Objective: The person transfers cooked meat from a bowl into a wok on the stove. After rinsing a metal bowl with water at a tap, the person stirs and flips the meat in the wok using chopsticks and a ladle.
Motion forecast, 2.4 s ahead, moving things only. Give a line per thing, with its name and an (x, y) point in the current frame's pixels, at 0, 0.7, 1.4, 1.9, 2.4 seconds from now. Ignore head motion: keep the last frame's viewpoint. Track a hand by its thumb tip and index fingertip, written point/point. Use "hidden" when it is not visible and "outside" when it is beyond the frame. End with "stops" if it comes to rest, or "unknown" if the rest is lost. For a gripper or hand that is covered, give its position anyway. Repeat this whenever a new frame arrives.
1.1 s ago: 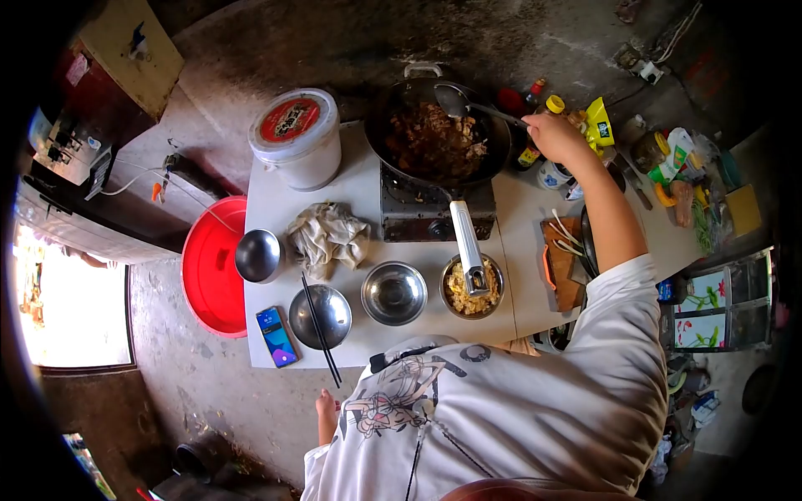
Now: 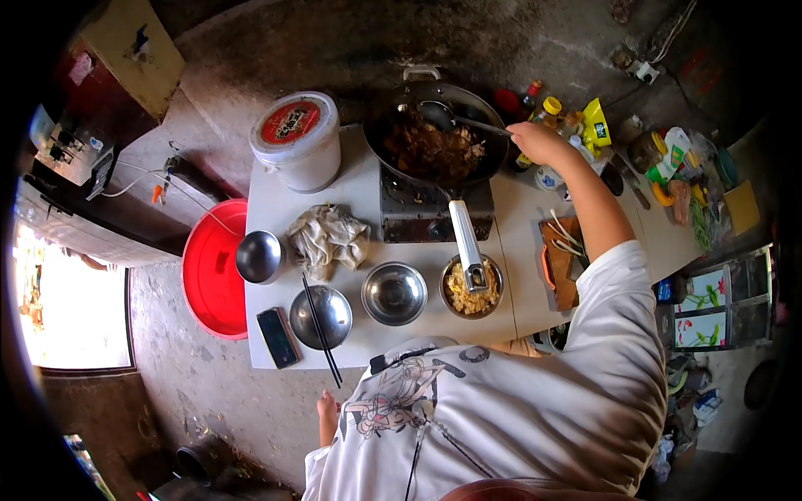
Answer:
metal ladle: (457, 119) (456, 117) (457, 120) (467, 114) (494, 140)
right hand: (513, 136)/(507, 130) (513, 136)/(507, 130) (504, 145)/(501, 139) (534, 145)/(525, 133) (557, 146)/(561, 149)

